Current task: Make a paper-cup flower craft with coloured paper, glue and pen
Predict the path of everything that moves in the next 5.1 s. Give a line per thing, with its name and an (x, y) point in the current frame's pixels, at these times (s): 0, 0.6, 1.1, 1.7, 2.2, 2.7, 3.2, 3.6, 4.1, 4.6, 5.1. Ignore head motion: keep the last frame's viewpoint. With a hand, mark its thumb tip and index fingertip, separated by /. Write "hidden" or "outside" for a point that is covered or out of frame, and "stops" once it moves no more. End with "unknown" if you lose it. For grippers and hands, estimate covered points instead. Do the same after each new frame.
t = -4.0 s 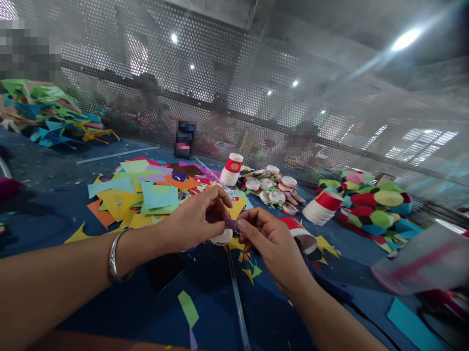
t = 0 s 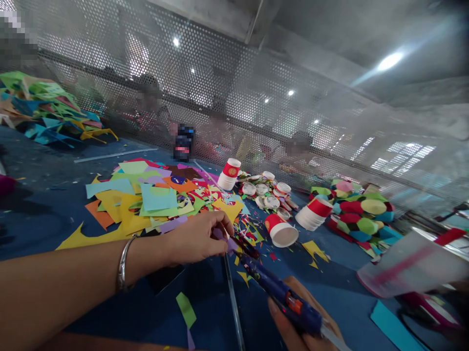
purple paper strip: (229, 243) (227, 242) (228, 230) (223, 219) (207, 198) (209, 201) (214, 210) (217, 211) (216, 205) (221, 201) (219, 203)
small purple paper piece: (193, 246) (193, 246) (193, 246) (193, 246) (193, 246) hidden hidden hidden (220, 213) (220, 212) (226, 214)
blue hot glue gun: hidden hidden (322, 273) (295, 262) (306, 269) stops
left hand: (229, 250)/(232, 237) (229, 252)/(232, 238) (230, 235)/(228, 221) (225, 221)/(222, 210) (209, 202)/(206, 191) (210, 204)/(208, 193) (219, 210)/(214, 202) (221, 212)/(216, 203) (222, 209)/(217, 196) (221, 201)/(218, 191) (222, 201)/(219, 196)

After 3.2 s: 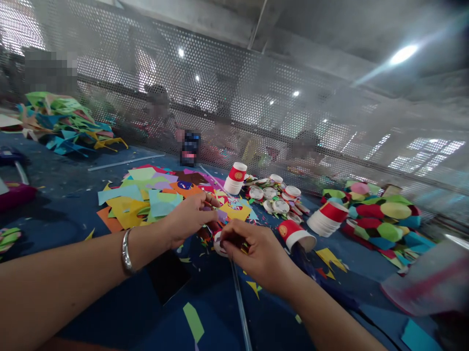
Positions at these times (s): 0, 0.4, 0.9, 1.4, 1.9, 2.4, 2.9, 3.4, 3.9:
purple paper strip: (221, 215) (224, 217) (222, 211) (227, 207) (226, 208) (218, 212) stops
left hand: (225, 216)/(220, 207) (228, 218)/(223, 209) (229, 215)/(223, 202) (227, 206)/(224, 196) (229, 206)/(225, 202) (234, 217)/(230, 215) (236, 225)/(231, 217) stops
right hand: (227, 246)/(221, 248) (229, 238)/(223, 238) (226, 228)/(225, 227) (224, 221)/(228, 221) (234, 219)/(234, 218) (234, 220)/(234, 221) stops

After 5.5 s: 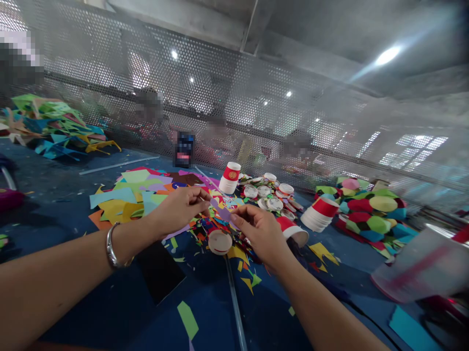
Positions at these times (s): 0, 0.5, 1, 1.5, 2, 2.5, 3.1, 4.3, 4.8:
purple paper strip: (219, 209) (225, 209) (229, 211) (235, 203) (212, 228) (212, 228) (210, 224) (213, 227) (215, 231)
small purple paper piece: (226, 214) hidden hidden hidden (221, 233) (227, 236) (222, 228) (224, 230) (224, 234)
white paper cup base: (220, 242) (219, 239) (214, 220) (206, 196) (214, 233) (215, 232) (215, 228) (219, 231) (218, 235)
left hand: (212, 206)/(212, 203) (227, 253)/(215, 197) (213, 230)/(224, 187) (196, 202)/(225, 175) (206, 243)/(231, 199) (208, 245)/(231, 201) (208, 241)/(226, 214) (213, 249)/(227, 221) (217, 232)/(225, 212)
right hand: (231, 216)/(229, 219) (233, 217)/(231, 219) (240, 211)/(239, 215) (243, 206)/(242, 210) (223, 230)/(223, 232) (221, 225)/(225, 222) (226, 224)/(227, 218) (225, 223)/(226, 220) (222, 227)/(225, 223)

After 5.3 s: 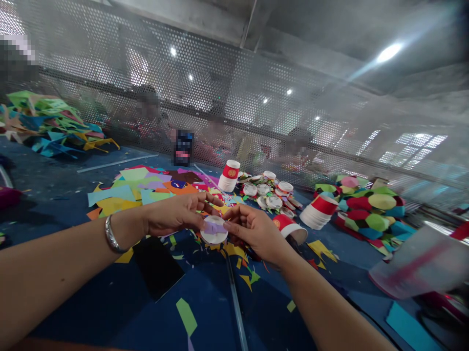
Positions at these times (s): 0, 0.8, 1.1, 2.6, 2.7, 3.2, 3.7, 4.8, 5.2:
purple paper strip: (212, 228) (209, 221) (209, 218) (211, 216) (211, 216) (212, 216) (213, 220) (206, 240) (206, 240)
small purple paper piece: (221, 229) (223, 225) (223, 223) (223, 221) (223, 221) (225, 221) (224, 224) (219, 243) (219, 243)
white paper cup base: (214, 230) (218, 225) (216, 225) (216, 223) (216, 223) (219, 223) (217, 227) (209, 246) (209, 246)
left hand: (209, 231)/(222, 205) (216, 246)/(229, 193) (213, 244)/(228, 197) (212, 240)/(225, 208) (212, 240)/(225, 208) (215, 238)/(221, 220) (215, 239)/(220, 222) (200, 193)/(196, 194) (180, 187)/(180, 185)
right hand: (222, 223)/(225, 220) (225, 220)/(227, 219) (226, 220)/(229, 217) (226, 220)/(230, 219) (227, 220)/(230, 220) (227, 220)/(230, 219) (229, 220)/(231, 219) (234, 221)/(234, 226) (234, 222)/(234, 227)

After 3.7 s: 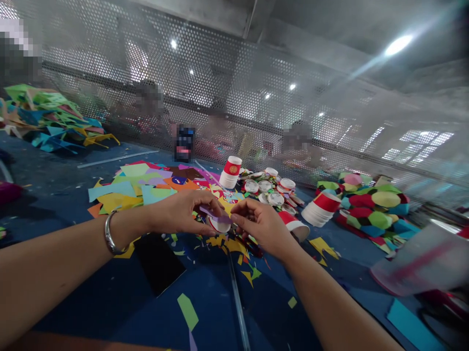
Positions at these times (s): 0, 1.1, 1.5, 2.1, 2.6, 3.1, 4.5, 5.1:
purple paper strip: (215, 216) (207, 236) stops
small purple paper piece: (226, 220) (221, 239) stops
white paper cup base: (219, 223) (211, 243) stops
left hand: (217, 236)/(222, 219) (201, 189)/(197, 190) (181, 184)/(181, 182) (172, 200)/(169, 190) (184, 189)/(184, 182) unknown

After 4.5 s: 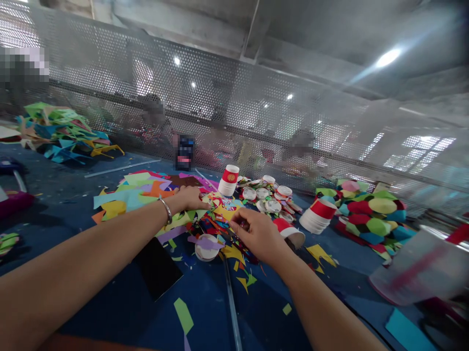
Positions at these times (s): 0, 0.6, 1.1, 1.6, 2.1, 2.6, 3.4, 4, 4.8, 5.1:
white paper cup base: (207, 249) (207, 249) (207, 249) (207, 249) (207, 249) hidden hidden hidden (213, 223) (213, 222)
pale yellow paper sheet: hidden (216, 176) (184, 178) (195, 143) (219, 226) (218, 260) (222, 249) (221, 250) (219, 209) (221, 220)
right hand: (232, 224)/(233, 228) (233, 223)/(233, 229) (233, 224)/(234, 229) (235, 218)/(235, 222) (240, 214)/(240, 218) (235, 220)/(236, 225) (234, 221)/(235, 226) (234, 222)/(234, 227) (238, 211)/(237, 213) (236, 208)/(236, 205)

